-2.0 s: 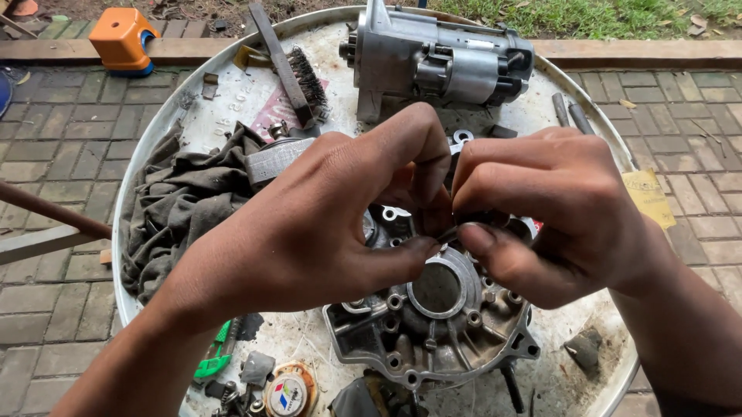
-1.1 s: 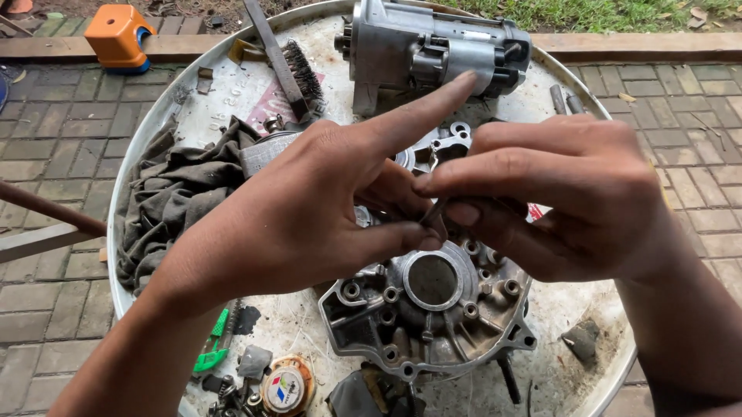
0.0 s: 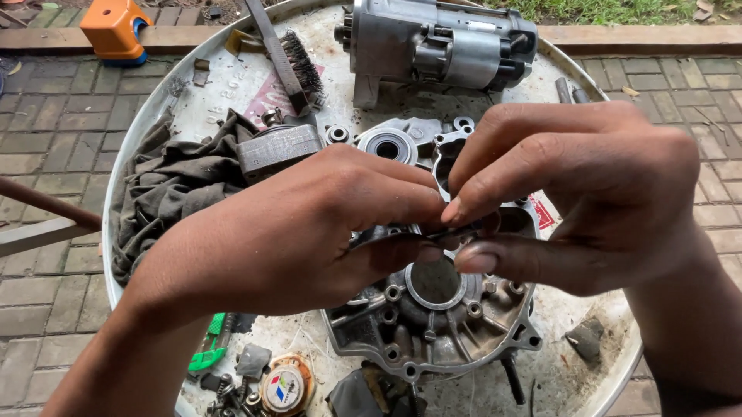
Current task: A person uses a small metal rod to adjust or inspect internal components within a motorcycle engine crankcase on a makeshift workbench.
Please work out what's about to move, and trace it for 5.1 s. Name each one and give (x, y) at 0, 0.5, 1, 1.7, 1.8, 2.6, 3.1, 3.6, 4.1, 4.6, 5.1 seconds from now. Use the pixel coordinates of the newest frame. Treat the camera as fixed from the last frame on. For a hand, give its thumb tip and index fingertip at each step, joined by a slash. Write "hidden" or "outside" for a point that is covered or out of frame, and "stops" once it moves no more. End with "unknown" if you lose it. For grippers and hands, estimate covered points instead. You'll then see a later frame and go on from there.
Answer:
thin dark metal rod: (441, 234) (443, 235) (435, 234) (436, 226) (439, 225) (433, 233) (432, 234) (429, 235) (435, 225) (456, 209) (460, 214)
left hand: (437, 254)/(425, 251) (452, 284)/(440, 232) (428, 250)/(395, 258) (447, 255)/(409, 252) (443, 255)/(436, 251) (426, 254)/(386, 262) (428, 256)/(391, 264) (421, 259)/(424, 269) (432, 262)/(407, 261) (429, 236)/(434, 218) (411, 240)/(401, 241)
right hand: (457, 264)/(456, 213) (442, 261)/(477, 191) (476, 221)/(460, 182) (460, 229)/(472, 160) (478, 218)/(460, 171) (477, 224)/(494, 184) (475, 231)/(471, 174) (475, 232)/(470, 183) (460, 232)/(476, 170) (486, 216)/(530, 146) (482, 221)/(528, 153)

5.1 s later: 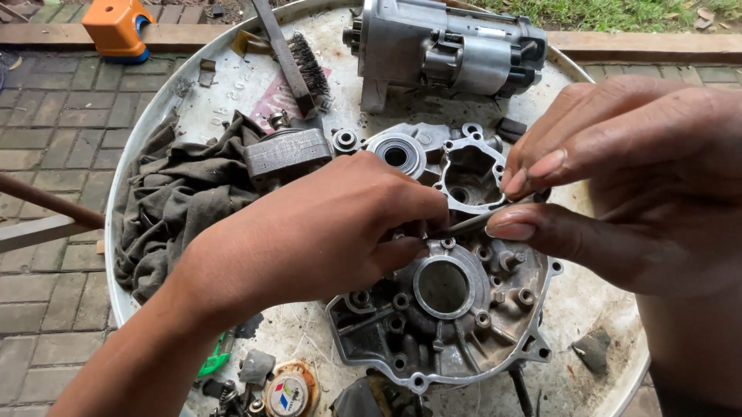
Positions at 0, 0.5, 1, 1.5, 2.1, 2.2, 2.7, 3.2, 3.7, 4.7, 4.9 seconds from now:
thin dark metal rod: (473, 224) (488, 233) (491, 234) (465, 226) (467, 204) (465, 207) (467, 220) (461, 222) (470, 217) (475, 203) (480, 213)
left hand: (421, 249)/(411, 249) (414, 242)/(431, 237) (400, 245)/(428, 246) (394, 251)/(412, 241) (464, 231)/(429, 222) (453, 226)/(445, 220) (483, 239)/(450, 221) (472, 257)/(502, 236) (474, 243)/(460, 243) (483, 241)/(450, 240) (479, 243)/(467, 242)
right hand: (496, 231)/(547, 165) (498, 246)/(558, 186) (503, 251)/(551, 197) (476, 245)/(519, 200) (471, 204)/(484, 155) (470, 205)/(488, 164) (455, 200)/(498, 179) (487, 229)/(466, 198) (490, 220)/(474, 191) (501, 210)/(477, 174) (509, 205)/(480, 191)

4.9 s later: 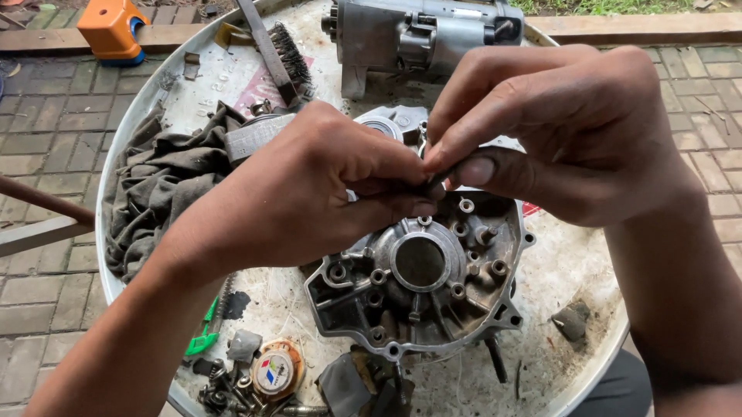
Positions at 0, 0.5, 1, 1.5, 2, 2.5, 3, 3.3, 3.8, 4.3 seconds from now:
thin dark metal rod: (436, 181) (438, 178) (420, 193) (427, 181) (426, 182) (413, 187) (419, 186) (416, 184) (416, 186) (421, 188)
left hand: (439, 211)/(427, 211) (441, 204)/(413, 201) (439, 212)/(412, 198) (429, 204)/(425, 201) (412, 204)/(387, 212) (427, 206)/(402, 180) (427, 201)/(399, 194) (419, 199)/(404, 192) (418, 204)/(419, 201) (421, 205)/(408, 194)
right hand: (459, 169)/(434, 158) (447, 168)/(461, 152) (421, 185)/(445, 164) (443, 172)/(443, 153) (427, 198)/(435, 147) (426, 174)/(443, 147) (425, 182)/(453, 151) (426, 175)/(447, 141) (448, 179)/(435, 148) (440, 186)/(437, 158)

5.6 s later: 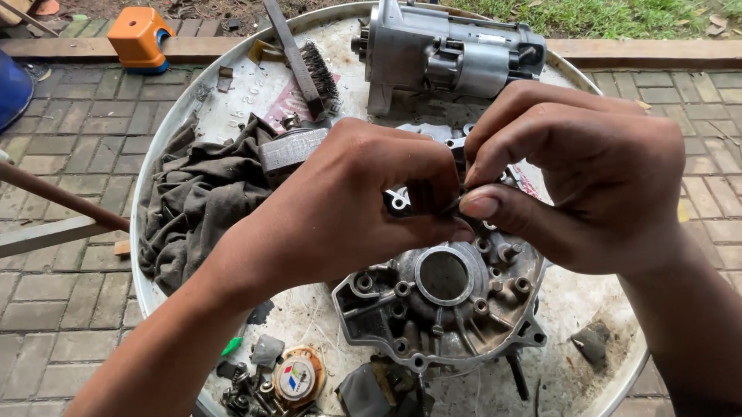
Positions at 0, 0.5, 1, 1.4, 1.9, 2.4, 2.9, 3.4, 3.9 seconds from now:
thin dark metal rod: (454, 204) (450, 208) (455, 208) (459, 201) (445, 214) (483, 209) (437, 236) (434, 252) (438, 239)
left hand: (476, 235)/(439, 215) (479, 239)/(455, 222) (462, 234)/(475, 224) (462, 228)/(429, 219) (441, 232)/(438, 237) (456, 254)/(457, 232) (414, 271)/(395, 271) (439, 276)/(399, 266) (425, 272)/(407, 263)
right hand: (462, 200)/(482, 179) (459, 204)/(486, 178) (471, 201)/(459, 185) (455, 224)/(471, 173) (455, 221)/(466, 190) (536, 192)/(550, 145) (449, 241)/(453, 206) (444, 266)/(459, 228) (451, 239)/(464, 213)

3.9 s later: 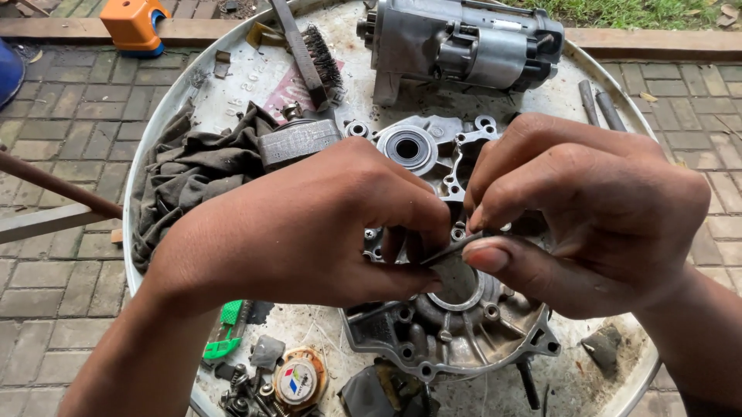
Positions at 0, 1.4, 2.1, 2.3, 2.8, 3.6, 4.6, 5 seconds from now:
thin dark metal rod: (454, 248) (476, 225) (472, 208) (470, 204) (487, 189) (476, 186) (498, 121) (506, 130)
left hand: (439, 283)/(420, 272) (487, 254)/(446, 225) (488, 244)/(450, 214) (490, 243)/(440, 215) (489, 229)/(441, 211) (482, 218)/(438, 201) (468, 169)/(456, 155) (493, 178)/(475, 156)
right hand: (470, 249)/(484, 220) (475, 205)/(478, 161) (473, 157)/(480, 128) (470, 151)/(479, 123) (472, 171)/(485, 136) (477, 168)/(490, 129) (506, 123)/(545, 38) (525, 122)/(555, 45)

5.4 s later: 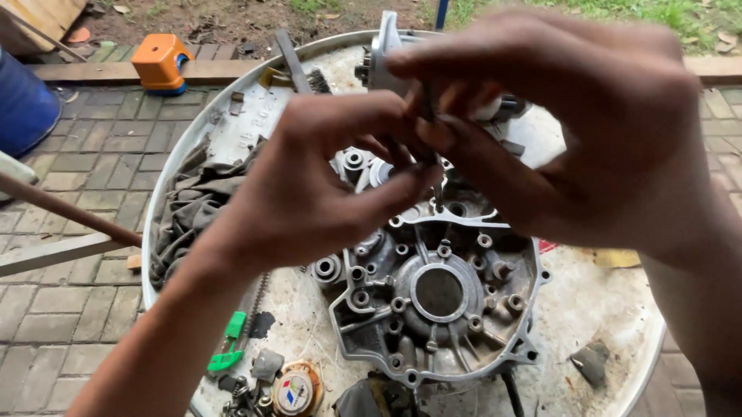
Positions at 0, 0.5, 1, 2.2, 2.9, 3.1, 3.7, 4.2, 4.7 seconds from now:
thin dark metal rod: (432, 139) (411, 120) (426, 129) (446, 156) (482, 128) (491, 172) (480, 107) (453, 94) (449, 137)
left hand: (441, 174)/(448, 150) (419, 161)/(420, 137) (442, 161)/(412, 162) (448, 162)/(424, 170) (463, 168)/(478, 120) (475, 177)/(485, 156) (455, 170)/(459, 129) (434, 256)/(446, 168) (451, 296)/(444, 167)
right hand: (456, 95)/(452, 28) (399, 102)/(386, 65) (395, 126)/(437, 110) (415, 143)/(447, 132) (424, 147)/(451, 124) (432, 149)/(463, 122) (445, 116)/(464, 122) (441, 115)/(473, 125) (436, 154)/(484, 165)

